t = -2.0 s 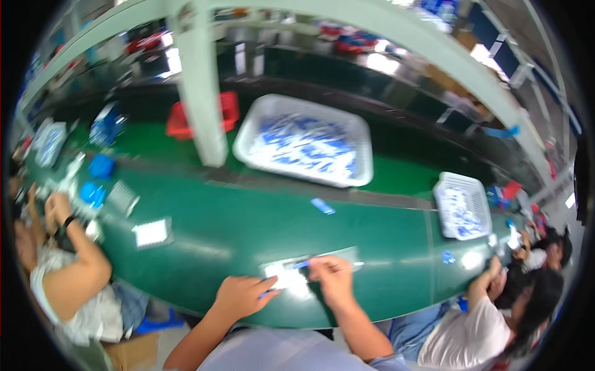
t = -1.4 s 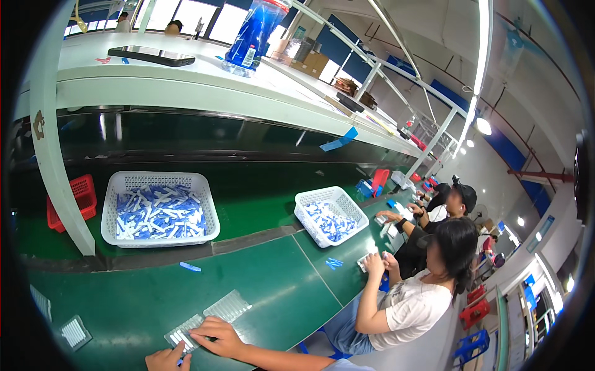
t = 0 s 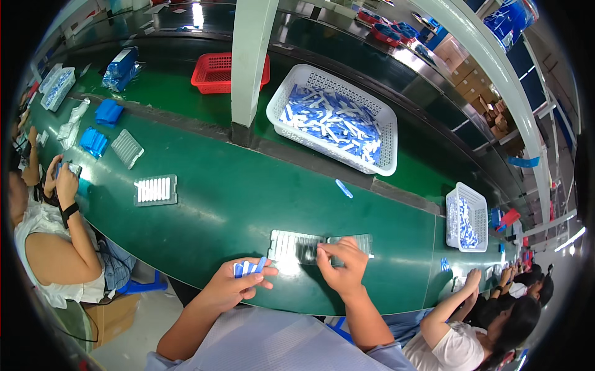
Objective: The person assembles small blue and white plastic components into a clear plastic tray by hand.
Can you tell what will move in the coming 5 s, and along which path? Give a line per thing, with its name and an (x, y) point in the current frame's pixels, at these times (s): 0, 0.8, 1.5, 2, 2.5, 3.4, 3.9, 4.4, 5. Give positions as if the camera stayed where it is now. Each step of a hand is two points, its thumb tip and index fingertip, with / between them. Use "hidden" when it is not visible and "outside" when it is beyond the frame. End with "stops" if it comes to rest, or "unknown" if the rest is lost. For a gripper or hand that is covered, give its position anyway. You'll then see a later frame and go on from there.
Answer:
bunch of blue and white plastic pieces: (248, 268) (255, 271) (253, 271) (255, 276) (257, 275) (257, 275) (254, 274) (253, 273) (261, 282)
left hand: (261, 275)/(268, 265) (266, 277)/(275, 267) (265, 281)/(273, 264) (272, 286)/(281, 274) (270, 284)/(280, 270) (272, 282)/(282, 272) (270, 281)/(281, 271) (268, 282)/(278, 268) (276, 290)/(288, 282)
right hand: (322, 248)/(323, 247) (293, 255)/(293, 244) (304, 267)/(305, 256) (320, 247)/(320, 249) (312, 240)/(312, 233) (312, 275)/(311, 270) (315, 270)/(312, 263) (312, 275)/(315, 259) (327, 255)/(330, 249)

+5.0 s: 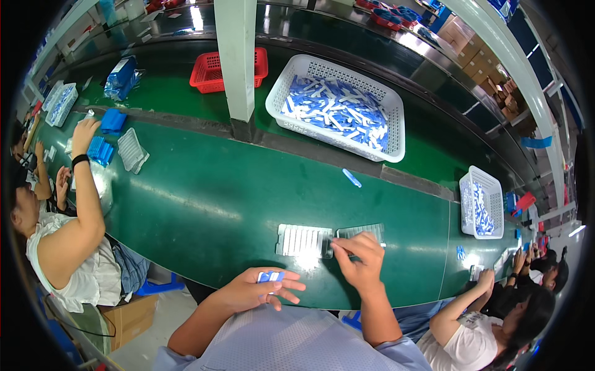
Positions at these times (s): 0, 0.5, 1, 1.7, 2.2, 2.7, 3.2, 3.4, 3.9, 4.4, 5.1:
clear plastic slotted tray: (304, 241) (304, 241) (279, 241) stops
clear plastic slotted tray: (361, 237) (359, 240) (331, 246) stops
left hand: (284, 285)/(297, 277) (279, 285)/(294, 273) (284, 280)/(299, 271) (282, 285)/(296, 271) (289, 286)/(301, 274) (291, 293)/(300, 292) (292, 286)/(298, 288) (290, 287)/(296, 289) (289, 282)/(295, 281) (290, 282)/(294, 284) (283, 284)/(290, 284)
right hand: (335, 248)/(338, 241) (356, 253)/(370, 220) (321, 267)/(332, 244) (313, 270)/(321, 256) (309, 282)/(310, 265) (300, 295)/(305, 285) (317, 268)/(319, 264) (343, 251)/(346, 244) (318, 270)/(320, 259) (347, 244)/(345, 242) (320, 241)/(320, 233)

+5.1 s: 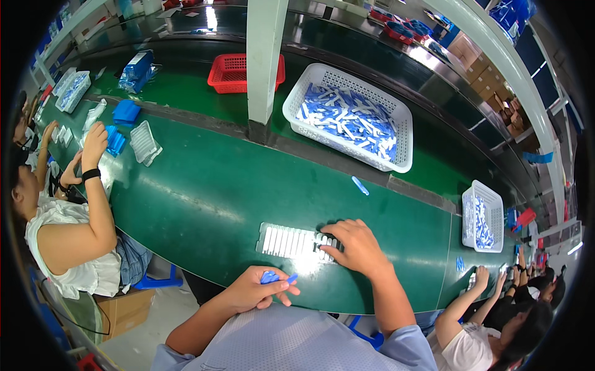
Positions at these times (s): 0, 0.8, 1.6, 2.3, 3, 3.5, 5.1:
bunch of blue and white plastic pieces: (271, 277) (278, 275) (279, 279) (308, 261) (290, 267) (276, 280) (275, 276)
left hand: (289, 284)/(295, 285) (292, 283)/(302, 272) (293, 285)/(304, 283) (317, 261)/(324, 250) (301, 282)/(316, 265) (283, 291)/(301, 279) (287, 283)/(297, 272)
right hand: (327, 244)/(328, 236) (343, 251)/(344, 241) (366, 250)/(363, 249) (340, 248)/(352, 229) (349, 252)/(366, 242) (342, 251)/(363, 228) (361, 263)/(363, 260)

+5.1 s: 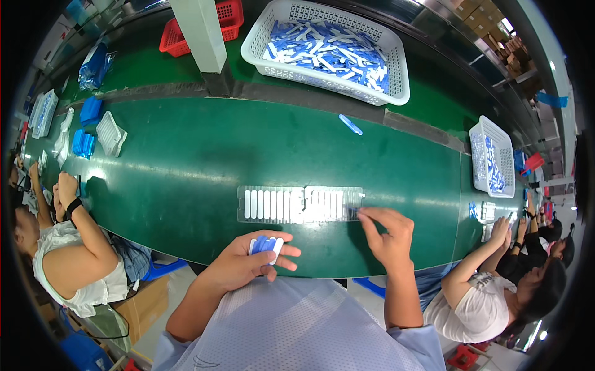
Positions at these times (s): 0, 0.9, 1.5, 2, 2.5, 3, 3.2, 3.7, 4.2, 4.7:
bunch of blue and white plastic pieces: (265, 247) (273, 250) (276, 253) (275, 253) (275, 253) (274, 258) (273, 254) (266, 245) (257, 246) (257, 248)
blue and white plastic piece: hidden hidden hidden hidden hidden hidden (303, 255) (301, 258) (328, 235) (348, 225)
left hand: (278, 254)/(289, 237) (284, 259)/(295, 240) (291, 259)/(296, 258) (293, 258)/(298, 258) (291, 260)/(302, 251) (288, 268)/(304, 260) (286, 263)/(299, 257) (277, 254)/(289, 241) (266, 252)/(278, 242) (270, 256)/(278, 243)
right hand: (363, 219)/(364, 216) (351, 205)/(350, 175) (312, 256)/(299, 249) (301, 259)/(303, 256) (337, 245)/(333, 246) (380, 211)/(382, 212) (352, 222)/(356, 214) (312, 261)/(317, 247) (336, 243)/(335, 244) (362, 229)/(358, 230)

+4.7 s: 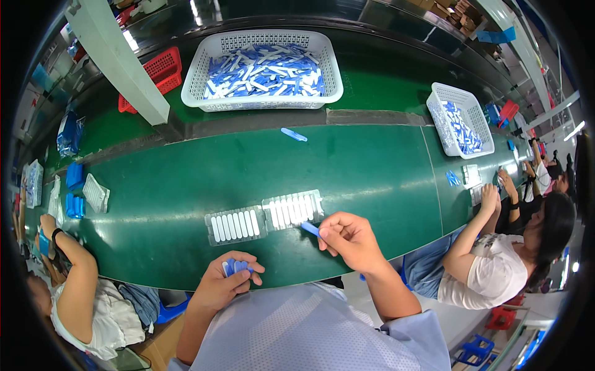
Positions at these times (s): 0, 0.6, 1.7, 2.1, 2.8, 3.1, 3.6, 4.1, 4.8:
clear plastic slotted tray: (235, 225) (235, 225) (235, 225) (235, 225) (236, 225) (226, 229) (126, 226) (118, 228) (118, 228)
clear plastic slotted tray: (293, 211) (293, 211) (293, 211) (293, 211) (293, 214) (284, 222) (165, 222) (151, 225) (151, 225)
bunch of blue and white plastic pieces: (236, 268) (228, 266) (222, 269) (220, 265) (195, 239) (194, 253) (186, 263) (176, 259) hidden
blue and white plastic piece: (311, 228) (327, 198) (316, 202) (311, 207) hidden hidden hidden hidden hidden
left hand: (250, 273)/(253, 260) (243, 274)/(242, 265) (229, 269)/(238, 261) (227, 267)/(237, 259) (222, 238)/(215, 226) (220, 246)/(202, 225) (191, 252)/(189, 253) (177, 245)/(173, 241) (104, 204)/(107, 180)
right hand: (325, 229)/(321, 231) (340, 190)/(336, 195) (325, 197)/(322, 195) (320, 207)/(304, 180) (314, 231)/(308, 191) (304, 238)/(297, 200) (184, 236)/(170, 206) (173, 203)/(184, 190) (433, 182)/(431, 200)

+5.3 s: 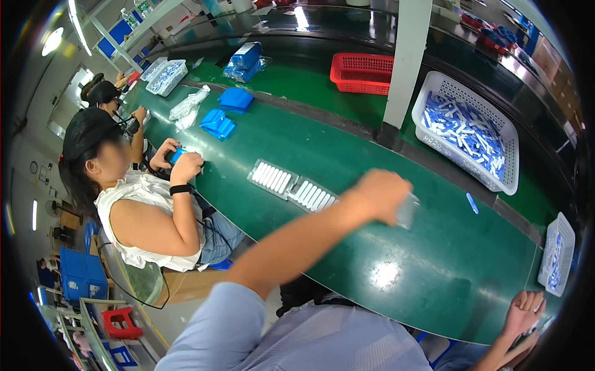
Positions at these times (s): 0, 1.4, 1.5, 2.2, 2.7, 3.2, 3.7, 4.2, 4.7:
clear plastic slotted tray: (403, 210) (387, 251) stops
clear plastic slotted tray: (403, 210) (430, 275) stops
left hand: (388, 221)/(397, 198) (366, 287)/(370, 263) (368, 287)/(371, 264) (365, 286)/(367, 266) (363, 283)/(366, 261) (370, 346)/(376, 333) (376, 349)/(367, 347) (362, 356)/(356, 355) (353, 354)/(355, 354)
right hand: (544, 297)/(536, 308) (391, 335)/(389, 330) (386, 331)/(385, 326) (384, 337)/(384, 334) (381, 336)/(381, 329) (385, 343)/(389, 333) (381, 346)/(386, 335) (383, 339)/(384, 335) (377, 332)/(376, 325)

